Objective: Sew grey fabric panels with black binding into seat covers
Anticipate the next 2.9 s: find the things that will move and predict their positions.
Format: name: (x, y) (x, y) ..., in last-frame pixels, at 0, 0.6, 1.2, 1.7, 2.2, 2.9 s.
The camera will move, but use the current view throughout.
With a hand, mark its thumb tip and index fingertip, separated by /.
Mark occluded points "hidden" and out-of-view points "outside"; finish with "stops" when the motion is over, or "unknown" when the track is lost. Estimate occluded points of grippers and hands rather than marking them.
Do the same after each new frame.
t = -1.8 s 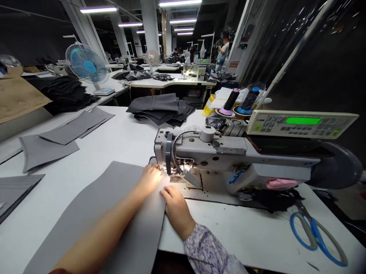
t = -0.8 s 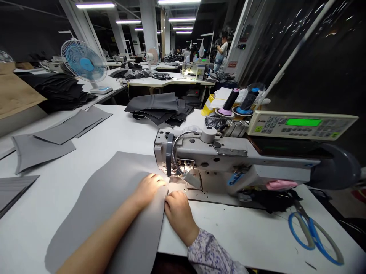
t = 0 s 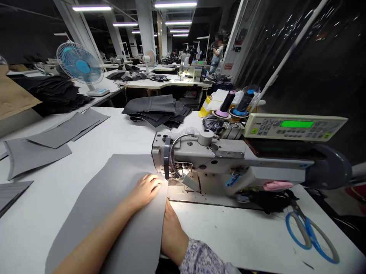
large grey fabric panel: (114, 209) (118, 195) (118, 197) (120, 191) (120, 191) (117, 195)
left hand: (158, 186)/(162, 184) (161, 176)/(163, 178) (160, 185)/(165, 185) (161, 181)/(164, 182) (159, 178)/(164, 181) (180, 208)/(183, 196)

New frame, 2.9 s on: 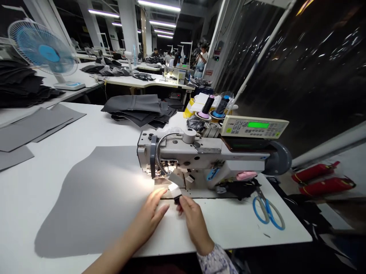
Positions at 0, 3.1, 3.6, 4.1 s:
large grey fabric panel: (97, 199) (112, 194) (113, 187) (104, 185)
left hand: (166, 205)/(169, 194) (147, 180)/(148, 182) (149, 175)/(152, 176) (145, 176)/(149, 176)

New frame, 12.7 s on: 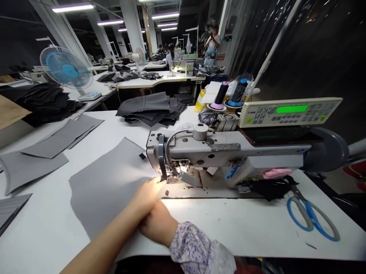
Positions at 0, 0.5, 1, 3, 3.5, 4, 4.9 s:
large grey fabric panel: (113, 186) (101, 206) (105, 204) (112, 183) (104, 203) (97, 225) (107, 219)
black binding strip: hidden (128, 251) (146, 234) hidden (138, 145) (124, 159) (123, 154)
small black tab with label: (142, 156) (133, 163) (132, 159) (126, 145) (109, 159) (92, 190) (97, 183)
left hand: (162, 187)/(164, 185) (160, 191)/(166, 183) (158, 197)/(165, 193) (162, 185)/(166, 184) (161, 182)/(166, 181) (160, 186)/(166, 183) (158, 187)/(162, 183)
right hand: (137, 219)/(132, 210) (147, 238)/(147, 217) (152, 251)/(148, 233) unknown

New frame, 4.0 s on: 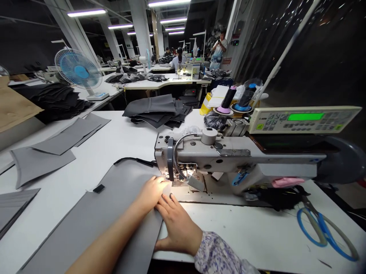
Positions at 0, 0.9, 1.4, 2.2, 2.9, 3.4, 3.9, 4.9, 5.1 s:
large grey fabric panel: (103, 225) (113, 219) (117, 210) (115, 213) (116, 213) (124, 209) (124, 204) stops
black binding strip: (130, 159) (129, 154) (132, 151) (131, 154) (130, 153) (135, 149) stops
small black tab with label: (99, 189) (103, 182) (107, 178) (106, 182) (105, 182) (109, 174) (111, 175) (114, 175) (115, 176)
left hand: (164, 188)/(170, 185) (162, 189)/(166, 186) (164, 184)/(166, 181) (157, 197)/(168, 187) (145, 198)/(151, 195) (132, 197)/(134, 186) (129, 197)/(131, 185) (164, 189)/(171, 182) (162, 188)/(169, 182)
right hand: (152, 246)/(153, 204) (173, 213)/(161, 208) (174, 206)/(163, 199) (159, 268)/(156, 233) (151, 223)/(143, 218) (143, 222)/(139, 219) unknown

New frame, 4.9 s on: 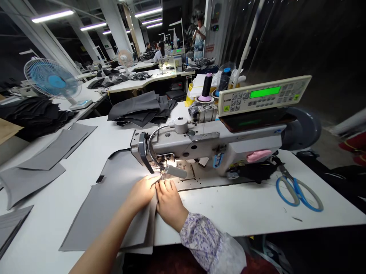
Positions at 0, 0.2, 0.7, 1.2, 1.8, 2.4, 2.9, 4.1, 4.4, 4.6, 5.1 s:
large grey fabric panel: (112, 204) (114, 204) (116, 202) (115, 204) (109, 206) (112, 206) (114, 206) (117, 193) (122, 191) (122, 187) (124, 174)
black binding strip: (119, 151) (120, 151) (120, 150) (118, 152) (116, 152) (118, 151) (119, 152) (117, 147) (119, 145) (118, 144) (121, 137)
small black tab with label: (100, 179) (101, 179) (102, 178) (98, 179) (96, 180) (98, 179) (96, 180) (97, 173) (100, 171) (99, 170) (104, 160)
small black tab with label: hidden hidden hidden hidden (165, 195) (154, 176) (152, 177) hidden hidden hidden hidden
left hand: (154, 183)/(161, 176) (152, 183)/(160, 177) (155, 186)/(160, 179) (156, 199)/(160, 190) (167, 192)/(169, 195) (155, 174)/(156, 173) (153, 183)/(159, 178) (154, 185)/(160, 179) (126, 205)/(127, 192) (123, 201)/(123, 190) (127, 187)/(126, 178)
right hand: (155, 201)/(157, 183) (155, 198)/(157, 181) (157, 198)/(157, 182) (191, 161)/(190, 161) (172, 192)/(172, 193) (155, 212)/(149, 203) (163, 201)/(158, 196) (160, 220)/(153, 216) (160, 218)/(152, 217) (161, 214)/(153, 212) (163, 197)/(154, 196)

